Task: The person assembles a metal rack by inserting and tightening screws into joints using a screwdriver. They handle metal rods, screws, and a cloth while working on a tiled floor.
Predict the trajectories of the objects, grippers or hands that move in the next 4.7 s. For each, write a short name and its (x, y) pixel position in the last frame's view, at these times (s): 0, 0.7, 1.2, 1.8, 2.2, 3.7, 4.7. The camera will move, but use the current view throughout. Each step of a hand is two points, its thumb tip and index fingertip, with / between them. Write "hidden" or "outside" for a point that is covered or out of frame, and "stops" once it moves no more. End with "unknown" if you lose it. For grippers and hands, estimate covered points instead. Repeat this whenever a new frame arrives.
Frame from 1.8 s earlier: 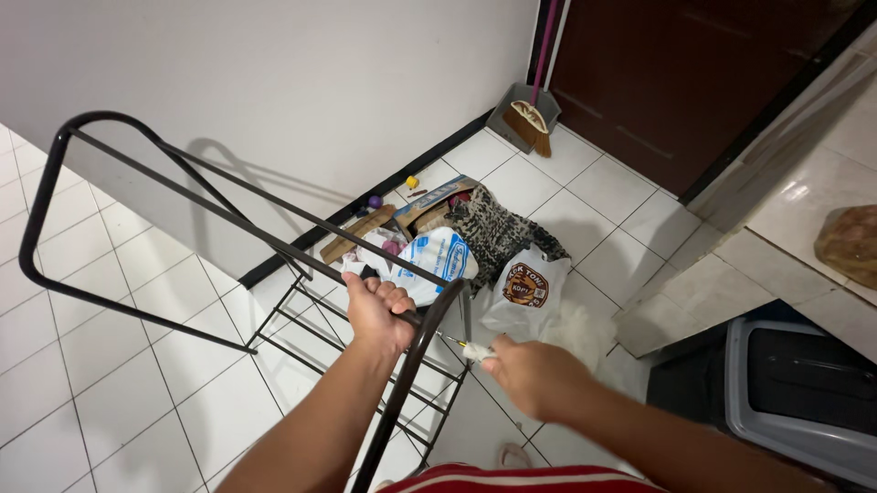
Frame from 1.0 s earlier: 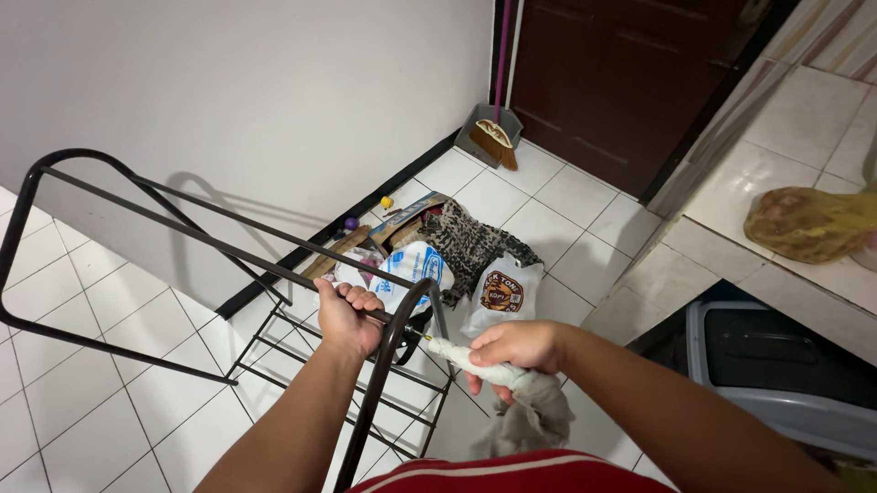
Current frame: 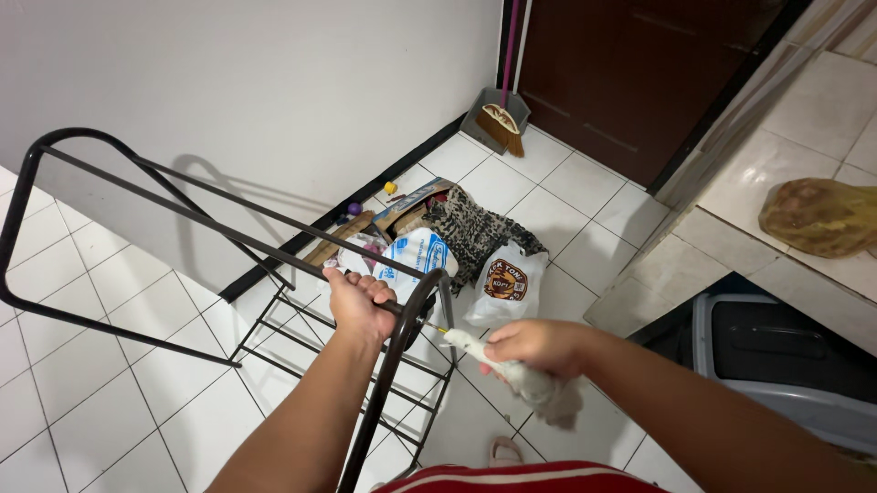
black metal rack: (247, 271) (247, 272) (241, 272) (240, 272) (241, 273) (280, 298) (280, 298)
screwdriver wrapped in white cloth: (502, 364) (488, 348) (483, 346) (481, 359) (482, 350) (551, 347) (551, 347)
small metal screw: hidden (422, 323) (422, 323) (422, 323) (422, 323) (448, 323) (449, 319)
left hand: (324, 268)/(354, 284) (324, 270)/(355, 283) (326, 270)/(357, 284) (328, 270)/(359, 281) (333, 272)/(362, 283) (442, 331)/(448, 330) (444, 314)/(449, 318)
right hand: (485, 351)/(486, 368) (475, 350)/(488, 345) (473, 354)/(489, 351) (469, 357)/(480, 364) (467, 358)/(482, 344) (543, 355)/(546, 366) (545, 356)/(544, 367)

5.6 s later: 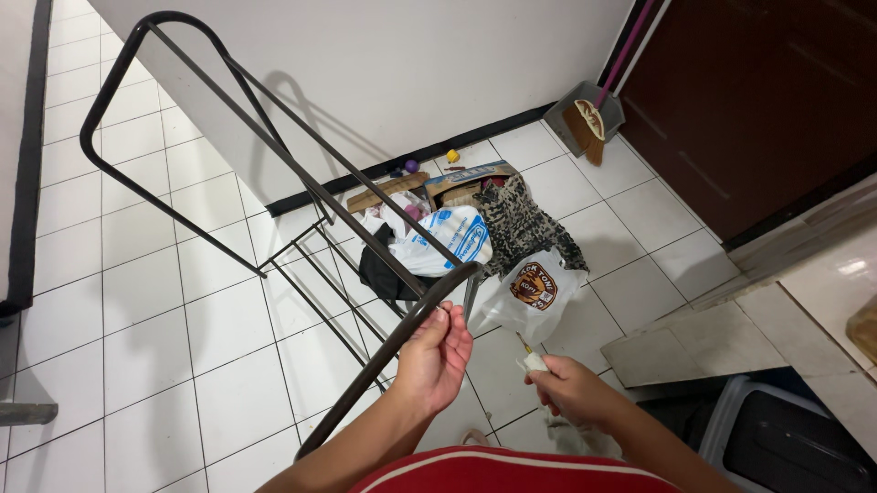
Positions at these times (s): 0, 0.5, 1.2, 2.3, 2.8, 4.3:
screwdriver wrapped in white cloth: (541, 371) (540, 370) (541, 368) outside outside outside
small metal screw: (444, 307) (439, 317) (461, 339) outside outside outside
left hand: (442, 311)/(446, 308) (434, 321)/(446, 320) (461, 345)/(468, 342) outside outside outside/(406, 492)
right hand: (533, 375)/(530, 387) (531, 374)/(527, 384) (533, 371)/(529, 382) outside outside outside

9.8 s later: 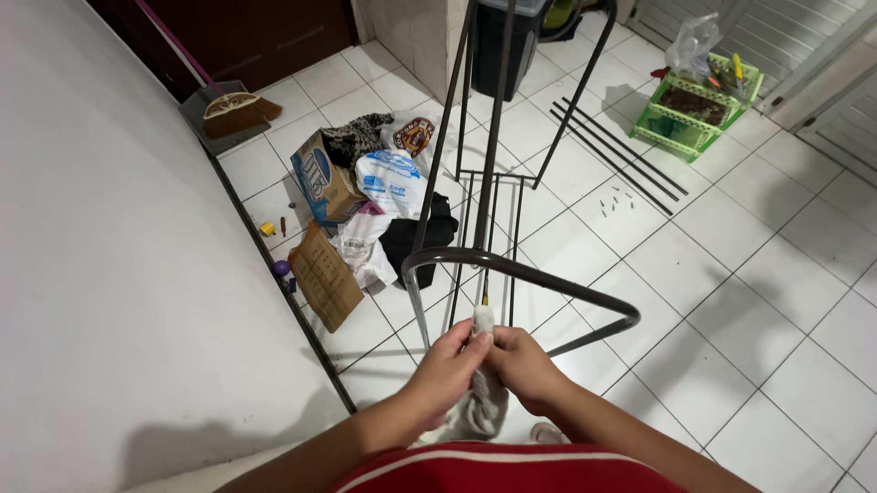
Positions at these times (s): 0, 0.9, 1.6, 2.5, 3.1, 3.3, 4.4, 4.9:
black metal rack: (496, 185) (529, 153) (523, 156) (526, 144) (527, 141) stops
screwdriver wrapped in white cloth: (482, 349) (455, 337) (451, 322) (452, 316) (455, 313) (466, 310) stops
left hand: (478, 330)/(490, 328) (469, 330)/(457, 341) (462, 316)/(447, 319) (461, 316)/(445, 314) (464, 315)/(448, 316) (474, 309)/(456, 307) (471, 309)/(453, 311) (472, 309)/(455, 315)
right hand: (476, 341)/(466, 353) (489, 225)/(475, 217) (490, 224)/(488, 214) (489, 219)/(487, 212) (486, 220)/(483, 212) (485, 221)/(483, 209) (489, 219)/(487, 208) (491, 219)/(487, 209)

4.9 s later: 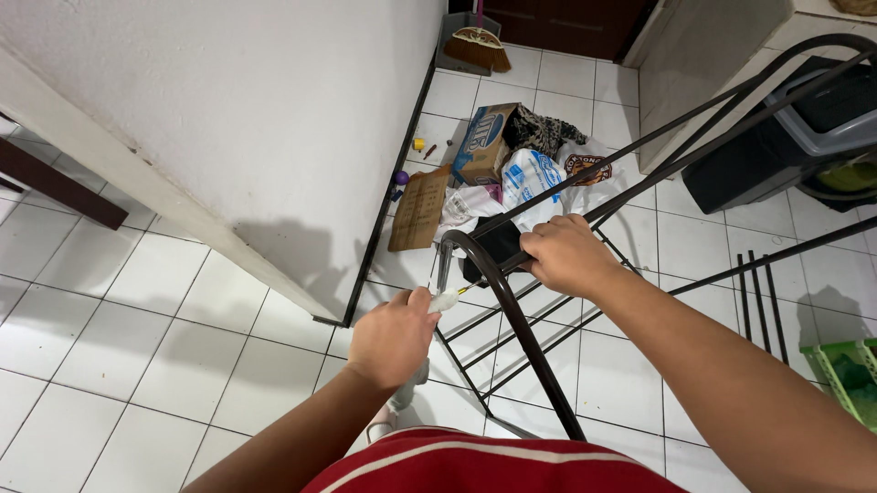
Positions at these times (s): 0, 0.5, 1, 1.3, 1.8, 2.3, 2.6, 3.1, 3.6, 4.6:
screwdriver wrapped in white cloth: (430, 310) (434, 312) (421, 344) (429, 329) (436, 319) (422, 339) (425, 347) (443, 325) (429, 332) (442, 314)
left hand: (437, 317)/(421, 309) (441, 309)/(427, 315) (457, 320)/(452, 347) (458, 322)/(439, 337) (452, 313)/(432, 327) (456, 320)/(432, 340) (455, 328)/(449, 348) (455, 326)/(435, 338) (454, 317)/(427, 339) (458, 315)/(439, 324)
right hand: (527, 268)/(532, 257) (529, 267)/(534, 258) (527, 265)/(533, 257) (536, 272)/(542, 260) (512, 257)/(539, 263) (515, 250)/(539, 267) (516, 248)/(538, 263) (517, 252)/(540, 267) (520, 245)/(541, 264) (520, 245)/(540, 265)

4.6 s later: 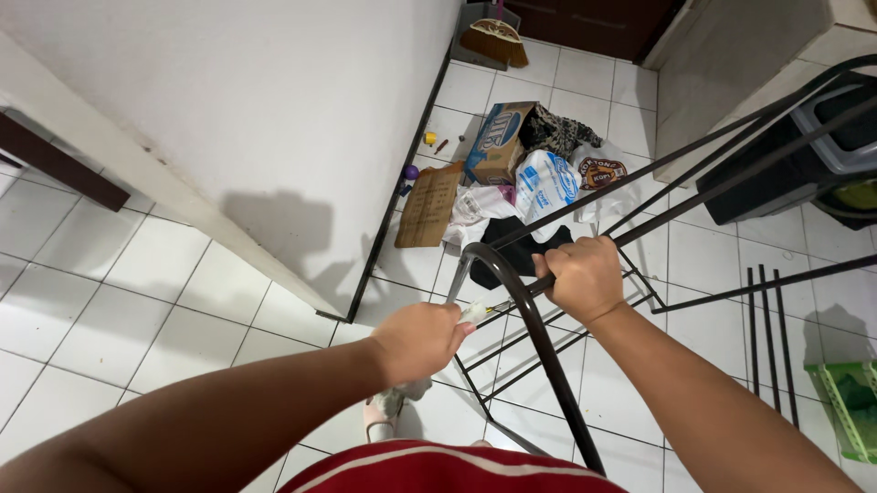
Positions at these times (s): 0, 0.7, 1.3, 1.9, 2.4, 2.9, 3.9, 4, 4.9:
black metal rack: (641, 242) (634, 230) (642, 240) (629, 234) (631, 227) (638, 234) stops
screwdriver wrapped in white cloth: (452, 323) (436, 352) (447, 322) (437, 347) (431, 342) (448, 328) (443, 323) stops
left hand: (469, 326)/(448, 332) (462, 324)/(456, 355) (458, 322)/(443, 328) (467, 326)/(445, 345) (468, 336)/(454, 342) (462, 328)/(446, 335) (458, 326)/(440, 328) stops

